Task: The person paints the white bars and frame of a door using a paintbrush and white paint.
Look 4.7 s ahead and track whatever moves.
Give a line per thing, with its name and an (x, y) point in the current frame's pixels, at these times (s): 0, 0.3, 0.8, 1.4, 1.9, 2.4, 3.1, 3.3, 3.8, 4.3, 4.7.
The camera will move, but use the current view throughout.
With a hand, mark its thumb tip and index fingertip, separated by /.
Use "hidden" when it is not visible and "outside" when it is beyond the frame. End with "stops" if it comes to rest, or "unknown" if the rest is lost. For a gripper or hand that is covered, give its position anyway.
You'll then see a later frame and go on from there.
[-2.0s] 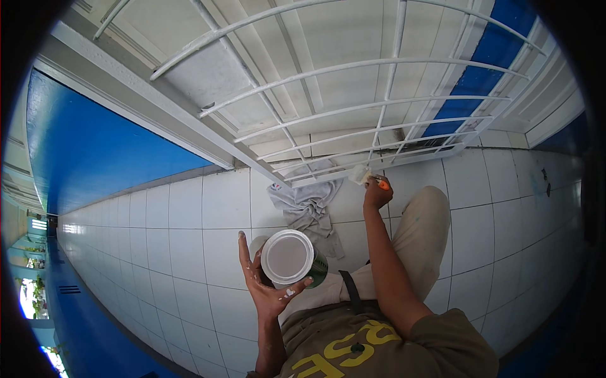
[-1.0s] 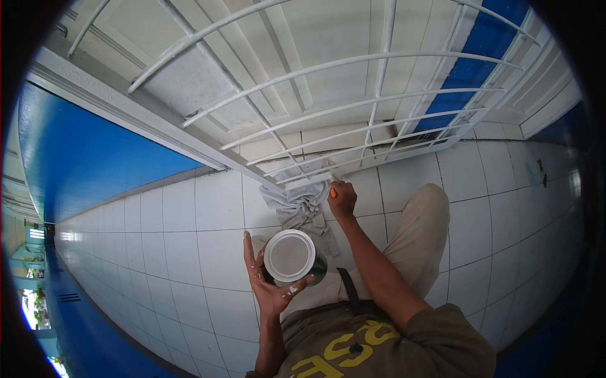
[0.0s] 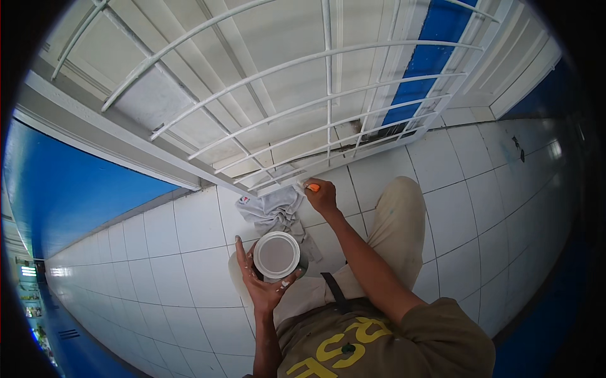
green can of white paint: (279, 256) (284, 243) (269, 243) (229, 270) (238, 264) (269, 250) (260, 243) (261, 242) (259, 249) (250, 256) (254, 247)
paintbrush with orange-tipped handle: (306, 187) (339, 208) (307, 249) (268, 263) (282, 276) (286, 264) (272, 258) (265, 249) (267, 270) (255, 258) (265, 257)
left hand: (301, 274)/(236, 240) (305, 261)/(241, 228) (292, 274)/(221, 231) (255, 293)/(181, 256) (269, 282)/(183, 248) (293, 270)/(211, 228) (293, 265)/(193, 221) (298, 266)/(186, 221) (296, 270)/(186, 238) (290, 274)/(180, 253) (294, 266)/(192, 232)
right hand: (308, 189)/(306, 186) (351, 213)/(356, 208) (327, 249)/(327, 241) (289, 267)/(283, 246) (303, 280)/(302, 265) (285, 270)/(282, 258) (277, 265)/(271, 254) (271, 257)/(271, 245) (275, 275)/(273, 269) (264, 262)/(255, 256) (274, 263)/(266, 253)

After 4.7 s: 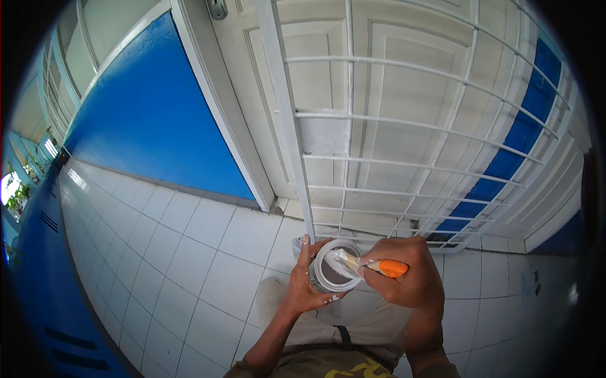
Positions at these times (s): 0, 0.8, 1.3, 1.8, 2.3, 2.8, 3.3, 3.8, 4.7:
green can of white paint: (336, 266) (312, 264) (302, 267) (300, 267) (291, 263) (287, 262) (281, 264) (247, 292) (260, 294)
paintbrush with orange-tipped handle: (363, 265) (334, 245) (338, 245) (333, 246) (322, 244) (323, 244) (305, 254) (261, 279) (273, 285)
light grey rag: (305, 246) (305, 246) (305, 246) (305, 246) (305, 246) (305, 246) (305, 246) (324, 276) (373, 269)
left hand: (350, 293)/(303, 233) (332, 284)/(275, 243) (325, 286)/(270, 248) (322, 284)/(268, 249) (315, 278)/(255, 246) (311, 278)/(250, 247) (304, 279)/(238, 252) (267, 302)/(201, 285) (277, 308)/(213, 287)
right hand: (365, 271)/(366, 262) (331, 235)/(335, 237) (350, 227)/(352, 228) (347, 226)/(350, 230) (339, 226)/(340, 227) (339, 229)/(339, 229) (328, 246)/(323, 240) (323, 282)/(323, 265) (315, 276)/(321, 260)

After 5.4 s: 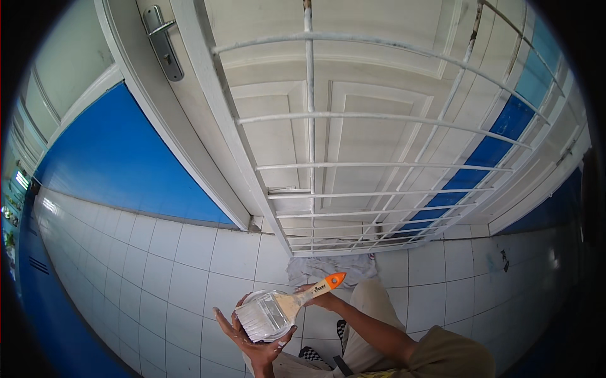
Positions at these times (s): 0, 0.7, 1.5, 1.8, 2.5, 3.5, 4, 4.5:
green can of white paint: (265, 318) outside hidden hidden (291, 334) (114, 235) (109, 264) (117, 272)
paintbrush with orange-tipped handle: (288, 304) outside hidden hidden (469, 243) (284, 155) (284, 146) (273, 129)
left hand: (295, 333)/(230, 311) outside unknown
right hand: (301, 303)/(295, 289) outside/(454, 364) unknown

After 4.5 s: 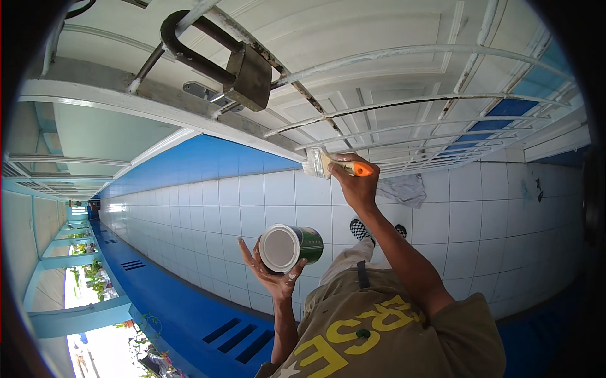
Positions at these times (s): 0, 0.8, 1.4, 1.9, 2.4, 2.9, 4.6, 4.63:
green can of white paint: (289, 248) (291, 249) (312, 256) (335, 248) (338, 238) (325, 235) (410, 234) (410, 234)
paintbrush with orange-tipped handle: (333, 165) (321, 176) (341, 178) (420, 167) (387, 171) (403, 175) (503, 165) (508, 163)
left hand: (306, 262)/(267, 238) (309, 262)/(243, 247) (328, 270)/(266, 250) (354, 264)/(290, 235) (358, 258)/(291, 220) (339, 260)/(284, 212) (426, 259)/(361, 214) (426, 257)/(361, 213)
right hand: (334, 164)/(339, 158) (324, 185)/(322, 177) (343, 185)/(346, 177) (418, 176)/(422, 171) (392, 181)/(394, 176) (406, 184)/(411, 180) (493, 175)/(502, 171) (499, 171)/(507, 167)

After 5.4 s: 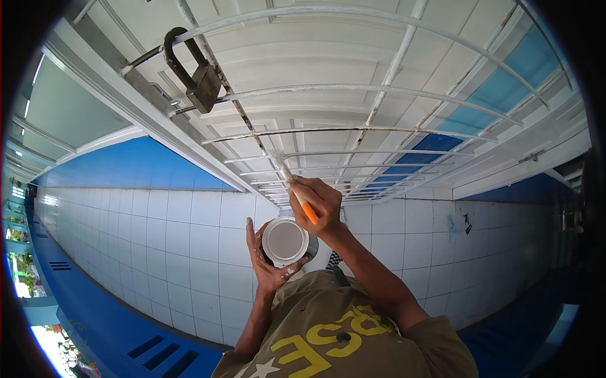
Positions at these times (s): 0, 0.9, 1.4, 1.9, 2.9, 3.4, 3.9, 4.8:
green can of white paint: (289, 242) (245, 237) (247, 244) (253, 249) (282, 246) (283, 243) stops
paintbrush with orange-tipped handle: (293, 185) (290, 193) (312, 182) (318, 185) (397, 178) (370, 176) (375, 175) (370, 179)
left hand: (308, 262)/(247, 221) (261, 257)/(215, 220) (264, 260)/(209, 229) (271, 267)/(216, 234) (299, 266)/(245, 223) (300, 264)/(246, 221) (297, 261)/(248, 216) (297, 261)/(247, 214)
right hand: (297, 190)/(297, 180) (295, 197)/(294, 190) (315, 184)/(320, 180) (314, 185)/(320, 180) (394, 183)/(396, 178) (372, 189)/(370, 179) (376, 191)/(373, 182) (370, 193)/(367, 181)

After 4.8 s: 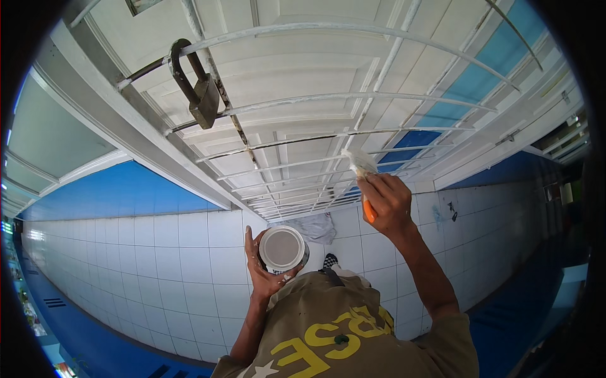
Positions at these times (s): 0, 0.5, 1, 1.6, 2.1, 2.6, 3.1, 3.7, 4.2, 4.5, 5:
green can of white paint: (283, 249) (296, 250) (297, 254) (299, 261) (323, 252) (330, 250) (332, 251) (335, 250) (333, 244) (319, 246) (304, 250)
paintbrush with orange-tipped handle: (363, 180) (357, 183) (320, 190) (413, 169) (406, 172) (415, 167) (409, 169) (413, 163) (392, 173) (396, 169) (388, 170)
left hand: (301, 268)/(245, 228) (313, 270)/(255, 229) (318, 270)/(252, 240) (318, 270)/(251, 254) (342, 263)/(283, 242) (348, 261)/(283, 240) (350, 261)/(285, 239) (355, 262)/(288, 240) (352, 261)/(297, 226) (338, 263)/(287, 225) (321, 270)/(274, 227)
right hand: (364, 193)/(360, 182) (362, 200)/(359, 187) (325, 198)/(327, 189) (410, 175)/(416, 169) (406, 180)/(408, 174) (413, 175)/(419, 169) (411, 174)/(414, 169) (415, 170)/(418, 166) (393, 184)/(392, 174) (394, 178)/(390, 167) (387, 186)/(386, 179)

